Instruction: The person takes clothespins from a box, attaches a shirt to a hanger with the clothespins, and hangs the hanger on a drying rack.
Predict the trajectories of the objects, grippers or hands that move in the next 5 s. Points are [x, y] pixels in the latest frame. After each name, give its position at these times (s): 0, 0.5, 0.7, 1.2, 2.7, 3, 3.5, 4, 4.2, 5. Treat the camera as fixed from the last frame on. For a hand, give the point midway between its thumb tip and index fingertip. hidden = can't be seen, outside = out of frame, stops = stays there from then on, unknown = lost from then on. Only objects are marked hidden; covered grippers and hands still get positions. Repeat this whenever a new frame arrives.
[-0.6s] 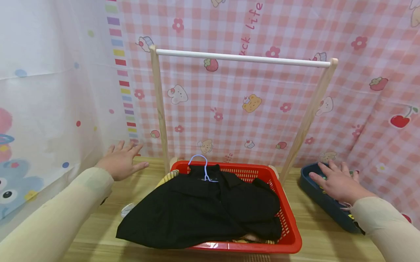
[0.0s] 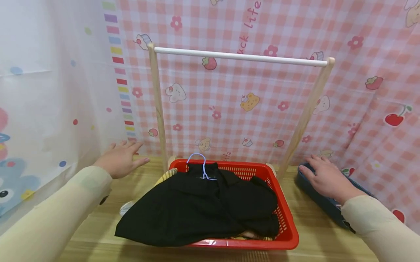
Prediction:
black collared shirt: [201, 205] [201, 205] [201, 205] [201, 205] [207, 204] [211, 201] [216, 192] [220, 187] stops
light blue hanger: [205, 173] [205, 173] [205, 173] [205, 173] [206, 168] [212, 159] [224, 143] [231, 137] [232, 136] [234, 142]
left hand: [151, 150] [159, 156] [162, 162] [169, 179] [165, 193] [164, 189] [165, 173] [169, 163] [169, 162] [173, 160]
right hand: [295, 161] [275, 165] [268, 169] [256, 179] [256, 190] [262, 187] [273, 180] [273, 167] [271, 164] [265, 168]

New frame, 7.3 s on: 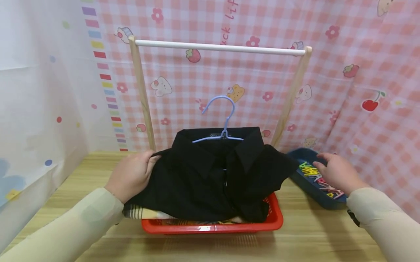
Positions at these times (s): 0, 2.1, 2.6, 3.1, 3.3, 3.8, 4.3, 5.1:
light blue hanger: [225, 132] [226, 133] [226, 132] [226, 132] [225, 133] [226, 133] [227, 133] [233, 128]
yellow clothespin: [330, 195] hidden hidden [319, 178] [317, 169] [300, 149] [275, 139] [211, 144]

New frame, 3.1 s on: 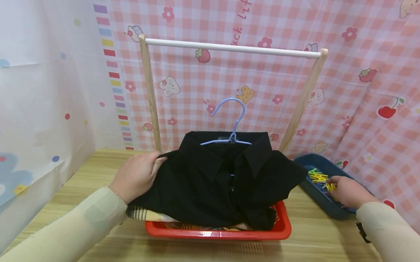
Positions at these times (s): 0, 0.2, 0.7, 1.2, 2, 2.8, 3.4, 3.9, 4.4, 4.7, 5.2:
black collared shirt: [219, 182] [219, 182] [219, 182] [220, 183] [216, 186] [211, 197] [212, 201] stops
light blue hanger: [234, 135] [233, 135] [234, 135] [235, 136] [241, 130] [241, 138] [243, 140] stops
yellow clothespin: [331, 186] [329, 176] [312, 156] [289, 145] [221, 149] [179, 152] [176, 155] [179, 156] stops
right hand: [321, 184] [319, 177] [304, 158] [283, 147] [220, 154] [182, 159] stops

